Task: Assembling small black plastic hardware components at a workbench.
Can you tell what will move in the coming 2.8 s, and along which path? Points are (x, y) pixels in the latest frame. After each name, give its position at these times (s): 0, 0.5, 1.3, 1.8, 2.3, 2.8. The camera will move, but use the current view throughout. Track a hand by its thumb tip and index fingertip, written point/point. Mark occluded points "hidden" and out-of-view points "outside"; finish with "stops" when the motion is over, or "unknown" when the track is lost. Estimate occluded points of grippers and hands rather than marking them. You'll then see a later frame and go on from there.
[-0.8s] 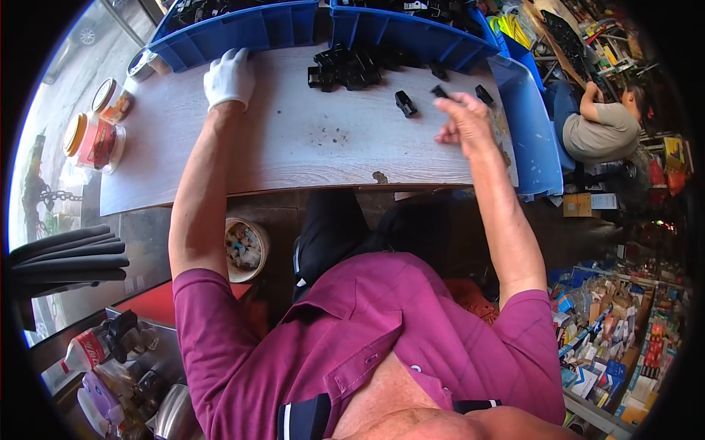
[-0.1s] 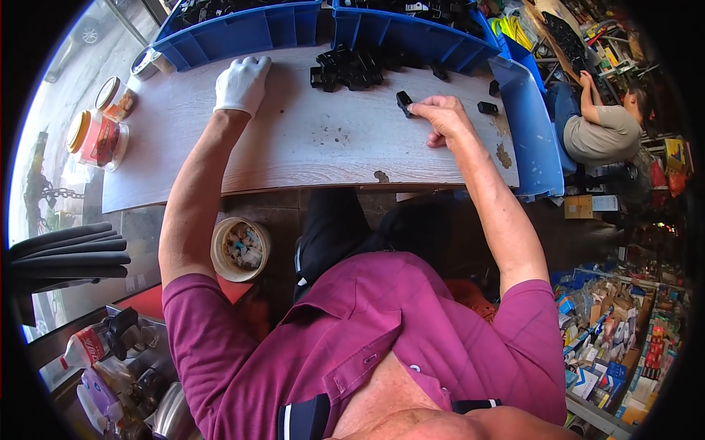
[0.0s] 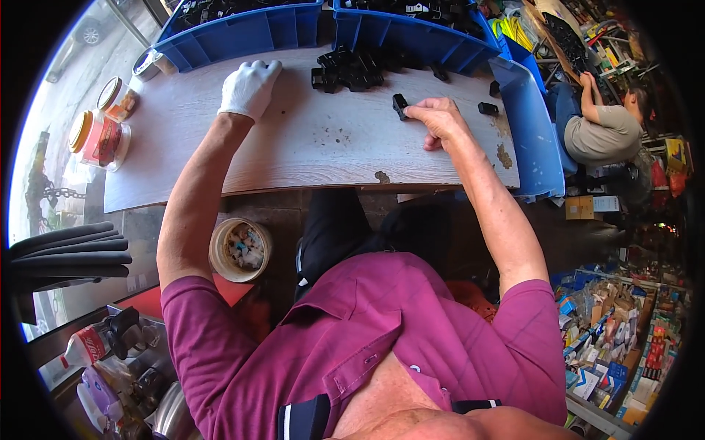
small black plastic insert: hidden (283, 78) (280, 74) (311, 82) (395, 114) hidden
left hand: (264, 73)/(272, 66) (275, 74)/(279, 74) (275, 75)/(272, 79) (303, 88)/(311, 76) (385, 114)/(401, 104) (386, 128)/(400, 114)
right hand: (405, 108)/(412, 114) (403, 114)/(409, 100) (395, 117)/(400, 107) (392, 119)/(398, 109) (397, 122)/(397, 111) (395, 124)/(393, 113)

